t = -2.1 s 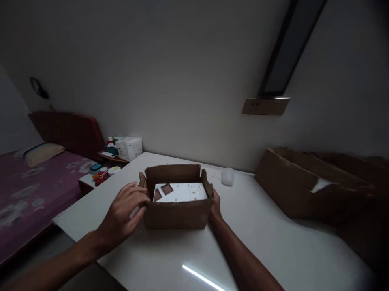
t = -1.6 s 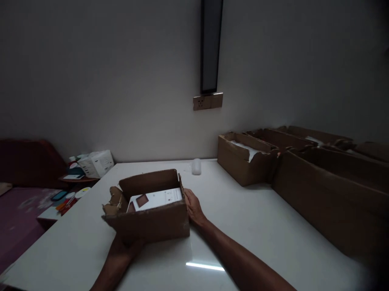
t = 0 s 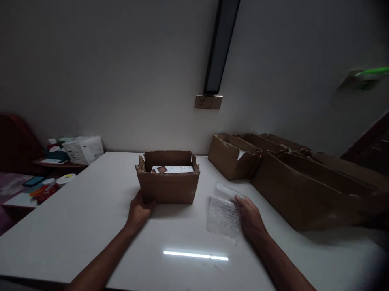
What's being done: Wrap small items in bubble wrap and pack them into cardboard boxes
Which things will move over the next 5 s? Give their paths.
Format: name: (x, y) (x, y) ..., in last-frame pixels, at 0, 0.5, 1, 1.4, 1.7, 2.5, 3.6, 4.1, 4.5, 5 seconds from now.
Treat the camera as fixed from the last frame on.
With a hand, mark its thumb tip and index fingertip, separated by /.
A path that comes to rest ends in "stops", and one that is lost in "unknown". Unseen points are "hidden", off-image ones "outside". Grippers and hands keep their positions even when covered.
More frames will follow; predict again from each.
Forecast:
open cardboard box containing a white package: (168, 179) (170, 177) (180, 167) stops
clear bubble wrap sheet: (224, 212) (209, 208) (223, 201) (221, 214) (214, 228) (205, 232) (202, 212) (203, 213) (195, 209) (196, 214)
left hand: (153, 200)/(148, 188) (159, 194)/(150, 188) (162, 186)/(160, 185) (182, 218)/(183, 203) (197, 226)/(190, 199) (179, 201)/(175, 192) (182, 209)/(182, 196) (182, 203)/(177, 196) (172, 197)/(166, 189) (161, 215)/(158, 200)
right hand: (235, 195)/(235, 198) (213, 190)/(212, 188) (225, 189)/(224, 184) (221, 195)/(217, 199) (218, 213)/(209, 205) (210, 220)/(208, 224) (220, 205)/(215, 206) (213, 205)/(209, 207) (213, 204)/(209, 206) (232, 199)/(229, 192)

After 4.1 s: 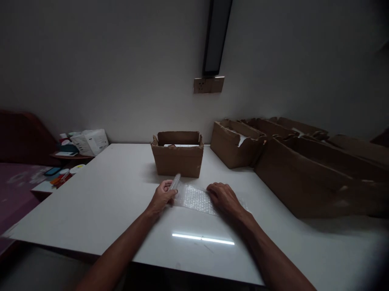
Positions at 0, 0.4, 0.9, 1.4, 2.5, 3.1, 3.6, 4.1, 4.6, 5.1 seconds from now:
clear bubble wrap sheet: (199, 199) (192, 196) (194, 200) (198, 201) (196, 199) (205, 197) (176, 202) (177, 206) stops
left hand: (178, 189)/(174, 183) (168, 183)/(164, 177) (159, 200)/(156, 187) (182, 207)/(187, 197) (166, 209)/(168, 196) (199, 221)/(202, 209) (179, 197)/(178, 192) (173, 196)/(168, 188) (162, 201)/(166, 188) (157, 205)/(161, 192)
right hand: (211, 192)/(207, 193) (210, 191)/(207, 193) (231, 186)/(228, 180) (230, 193)/(233, 197) (222, 187)/(224, 178) (236, 181)/(239, 174) (180, 202)/(177, 184) (184, 203)/(179, 196) (188, 201)/(181, 197) (187, 203)/(182, 201)

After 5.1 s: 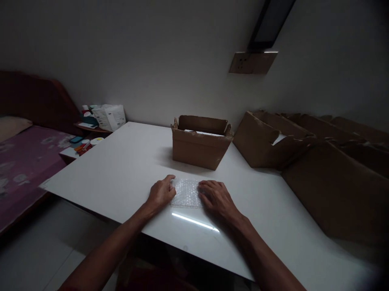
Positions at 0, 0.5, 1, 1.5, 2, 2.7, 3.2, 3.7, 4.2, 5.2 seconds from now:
clear bubble wrap sheet: (187, 193) (187, 193) (188, 194) (188, 194) (195, 194) (196, 195) (192, 195) (191, 195) (191, 196) (187, 211)
left hand: (170, 189)/(175, 178) (169, 193)/(174, 178) (173, 189)/(178, 179) (180, 197)/(183, 195) (179, 197)/(182, 195) (178, 197)/(182, 195) (173, 190)/(173, 187) (173, 190)/(174, 187) (172, 191)/(174, 190) (160, 220)/(180, 212)
right hand: (202, 194)/(196, 191) (203, 191)/(199, 188) (203, 191)/(199, 190) (196, 194)/(190, 189) (209, 187)/(205, 182) (214, 187)/(212, 188) (211, 189)/(206, 182) (210, 189)/(205, 182) (211, 191)/(205, 182) (202, 238)/(195, 220)

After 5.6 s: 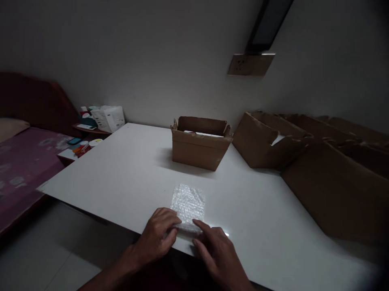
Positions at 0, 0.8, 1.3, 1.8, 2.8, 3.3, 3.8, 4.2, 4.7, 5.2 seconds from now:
clear bubble wrap sheet: (187, 209) (187, 209) (186, 209) (186, 210) (188, 208) (188, 211) (187, 213) stops
left hand: (173, 228)/(183, 225) (175, 217)/(181, 208) (174, 218)/(182, 211) (174, 224)/(182, 210) (172, 220)/(182, 212) (172, 222)/(180, 216) (175, 217)/(180, 211) (176, 218)/(181, 209) (176, 214)/(180, 207) (176, 213)/(180, 208)
right hand: (199, 239)/(194, 221) (199, 224)/(195, 215) (196, 234)/(191, 219) (197, 231)/(191, 221) (199, 229)/(193, 219) (200, 230)/(195, 226) (201, 230)/(198, 223) (201, 229)/(197, 220) (201, 225)/(198, 217) (200, 221)/(198, 214)

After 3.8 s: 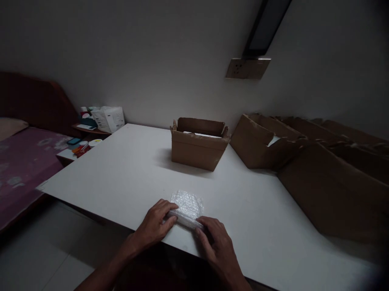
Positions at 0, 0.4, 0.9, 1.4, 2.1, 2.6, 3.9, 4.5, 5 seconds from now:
clear bubble wrap sheet: (186, 212) (187, 216) (188, 215) (187, 213) (185, 214) (183, 215) (183, 210) (181, 220) (189, 225)
left hand: (174, 216)/(179, 210) (175, 217)/(180, 208) (175, 213)/(179, 206) (175, 212)/(179, 207) (174, 213)/(178, 208) (170, 220)/(175, 216) (173, 210)/(178, 203) (175, 213)/(170, 195) (188, 224)/(185, 203)
right hand: (199, 228)/(197, 222) (199, 228)/(196, 219) (200, 224)/(197, 216) (199, 219)/(196, 213) (198, 218)/(195, 209) (197, 223)/(195, 218) (193, 225)/(188, 213) (191, 221)/(186, 217) (190, 227)/(184, 215)

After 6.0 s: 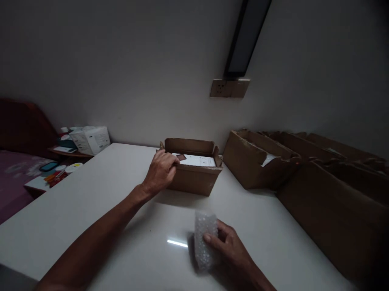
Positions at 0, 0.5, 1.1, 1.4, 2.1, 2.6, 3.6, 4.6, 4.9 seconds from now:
open cardboard box containing a white package: (190, 168) (188, 217) (187, 218) (187, 217) (184, 214) (231, 217) (325, 241) (325, 228) (325, 228)
clear bubble wrap sheet: (206, 240) (294, 254) (174, 183) (172, 185) (184, 188) (224, 187) (332, 213) (343, 209) (343, 209)
left hand: (172, 166)/(179, 167) (150, 231)/(163, 238) (148, 245)/(162, 248) (149, 240)/(162, 244) (134, 230)/(126, 203) (188, 230)/(183, 210) (259, 222)/(245, 199) (269, 251)/(273, 227) (269, 252)/(268, 223)
right hand: (206, 233)/(203, 234) (268, 257)/(265, 240) (186, 182)/(183, 185) (184, 186)/(181, 189) (256, 244)/(253, 212) (254, 248)/(251, 239) outside outside outside

